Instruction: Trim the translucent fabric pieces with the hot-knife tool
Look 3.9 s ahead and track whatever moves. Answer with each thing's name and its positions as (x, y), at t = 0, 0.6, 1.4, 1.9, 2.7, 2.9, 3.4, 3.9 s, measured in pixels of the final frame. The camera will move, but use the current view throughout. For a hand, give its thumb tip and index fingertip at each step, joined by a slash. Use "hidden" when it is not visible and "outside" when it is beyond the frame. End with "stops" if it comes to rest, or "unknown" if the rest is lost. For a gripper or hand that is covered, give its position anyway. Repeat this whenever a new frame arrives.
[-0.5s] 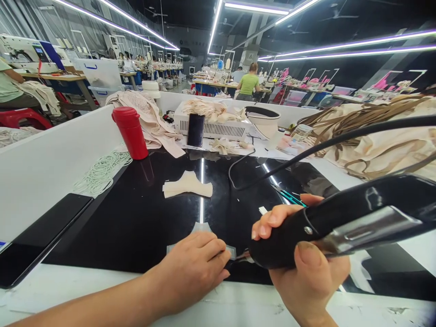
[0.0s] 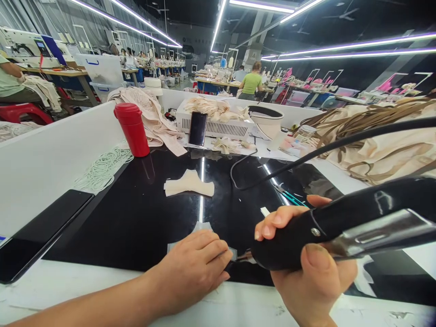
black hot-knife tool: (344, 226) (345, 226) (346, 223) (345, 222) (342, 224) (349, 223) (301, 205) (281, 200)
left hand: (230, 273)/(233, 257) (229, 271)/(231, 261) (231, 281)/(233, 265) (231, 280)/(232, 265) (231, 273)/(232, 261) (229, 279)/(232, 262) (177, 259)/(186, 240) (177, 268)/(186, 255)
right hand: (306, 238)/(313, 202) (304, 236)/(311, 200) (303, 230)/(314, 197) (306, 231)/(316, 197) (300, 233)/(310, 200) (307, 235)/(314, 198) (263, 223)/(273, 187) (247, 214)/(265, 181)

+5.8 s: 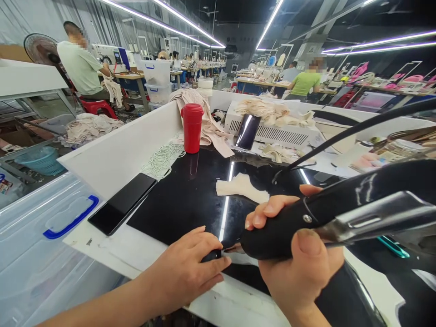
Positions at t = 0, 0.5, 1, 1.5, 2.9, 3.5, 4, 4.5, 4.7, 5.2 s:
black hot-knife tool: (339, 209) (335, 214) (352, 229) (362, 229) outside (435, 230) outside (432, 216) (410, 212) (414, 226)
translucent white fabric piece: (243, 253) (242, 254) (241, 256) (242, 257) (265, 252) (269, 253) (270, 254) stops
left hand: (221, 273)/(230, 262) (223, 273)/(233, 263) (215, 258)/(223, 259) (218, 263)/(230, 256) (243, 264)/(268, 244) (246, 275)/(274, 243) (246, 277)/(274, 254) (246, 278)/(267, 272) (248, 279)/(270, 277) (252, 280)/(270, 280)
right hand: (298, 220)/(305, 190) (286, 223)/(298, 195) (307, 241)/(311, 203) (304, 240)/(312, 203) (348, 213)/(372, 189) (361, 236)/(371, 205) (393, 255)/(395, 217) (370, 222)/(380, 194) (349, 219)/(360, 192) (354, 229)/(361, 198)

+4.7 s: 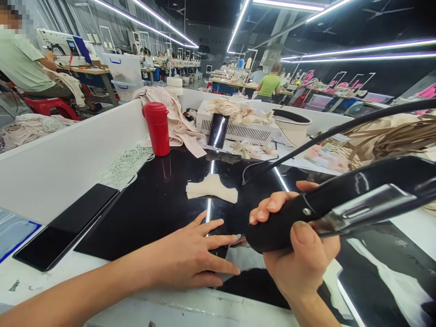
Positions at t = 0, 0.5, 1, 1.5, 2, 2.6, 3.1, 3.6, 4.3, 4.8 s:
black hot-knife tool: (334, 203) (336, 218) (346, 221) (351, 218) (347, 241) (340, 246) (369, 246) (420, 238) (417, 225) (384, 220)
translucent white fabric piece: (242, 254) (241, 255) (241, 255) (241, 255) (237, 255) (236, 257) (240, 255) (233, 245) (240, 246) (239, 248)
left hand: (220, 284)/(240, 276) (223, 284)/(241, 279) (223, 283)/(239, 278) (222, 284)/(239, 275) (219, 285)/(232, 264) (218, 287)/(240, 257) (217, 285)/(228, 265) (201, 219)/(209, 227) (235, 258)/(246, 235) (242, 297)/(250, 245)
right hand: (291, 216)/(301, 186) (293, 226)/(301, 193) (306, 235)/(309, 197) (307, 229)/(313, 193) (309, 258)/(312, 210) (294, 256)/(300, 212) (328, 255)/(330, 210) (357, 244)/(359, 207) (340, 225)/(356, 200) (321, 222)/(337, 212)

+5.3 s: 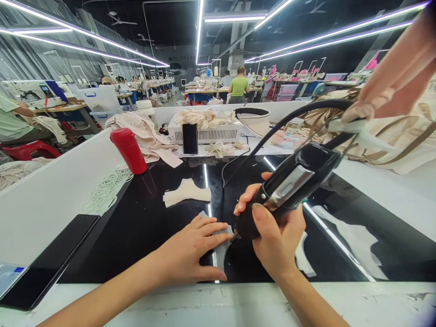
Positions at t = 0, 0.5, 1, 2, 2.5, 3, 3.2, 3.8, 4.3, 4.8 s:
black hot-knife tool: (287, 186) (295, 187) (287, 194) (298, 213) (334, 198) (300, 191) (296, 198) (310, 206) (306, 201) (305, 197)
translucent white fabric piece: (221, 243) (221, 242) (221, 242) (223, 243) (227, 250) (235, 253) (234, 253) (233, 254) (232, 251) (233, 248)
left hand: (225, 285)/(234, 236) (226, 288)/(233, 237) (228, 286)/(236, 236) (226, 283)/(236, 234) (224, 269)/(229, 268) (229, 265)/(240, 254) (228, 268)/(240, 253) (229, 268)/(241, 250) (226, 270)/(240, 253) (225, 288)/(244, 259)
right hand: (248, 202)/(264, 186) (254, 202)/(267, 179) (253, 209)/(263, 185) (259, 231)/(264, 201) (291, 209)/(303, 185) (261, 209)/(274, 183) (257, 216)/(268, 188) (268, 226)/(276, 194) (264, 216)/(275, 189) (267, 212)/(278, 186)

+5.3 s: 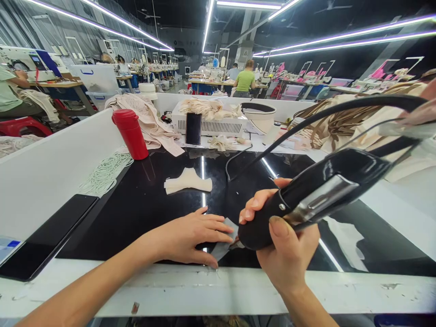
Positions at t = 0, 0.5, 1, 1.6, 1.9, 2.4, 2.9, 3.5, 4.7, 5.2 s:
black hot-knife tool: (309, 196) (299, 204) (293, 209) (363, 192) (352, 186) (334, 186) (346, 185) (380, 184) (360, 182) (360, 181)
translucent white fabric piece: (228, 237) (226, 239) (226, 240) (235, 235) (233, 231) (234, 231) (236, 231) (235, 229) (234, 228) (223, 229)
left hand: (219, 270)/(240, 246) (220, 272)/(242, 247) (220, 276)/(241, 248) (230, 270)/(246, 234) (229, 267)/(244, 230) unknown
right hand: (268, 211)/(278, 184) (263, 219)/(270, 191) (255, 225)/(261, 194) (299, 199)/(313, 177) (292, 196)/(306, 175) (284, 195)/(300, 175) (291, 192)/(310, 175) (308, 189)/(326, 172) (297, 191)/(309, 180) (291, 191)/(306, 176)

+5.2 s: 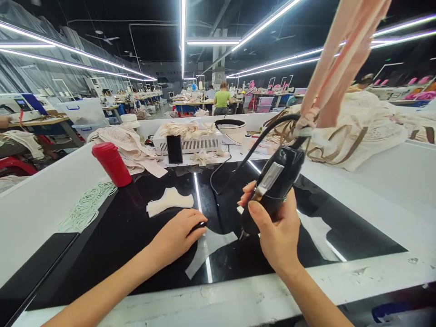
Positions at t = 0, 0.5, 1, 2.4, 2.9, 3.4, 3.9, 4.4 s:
black hot-knife tool: (274, 186) (245, 172) stops
translucent white fabric piece: (208, 244) (206, 245) (184, 235) (174, 203) (176, 200) (177, 201) (175, 203) (172, 202)
left hand: (206, 229)/(210, 224) (203, 230)/(203, 235) (182, 218)/(178, 224) (170, 203)/(173, 198) (172, 191)/(170, 191) (174, 196)/(171, 193) (174, 196)/(171, 194) (166, 197)/(164, 200)
right hand: (246, 199)/(258, 184) (231, 243)/(216, 236) (194, 221)/(197, 229) (179, 195)/(178, 199) (182, 191)/(183, 195) (186, 195)/(182, 195) (187, 198)/(177, 198) (198, 243)/(182, 243)

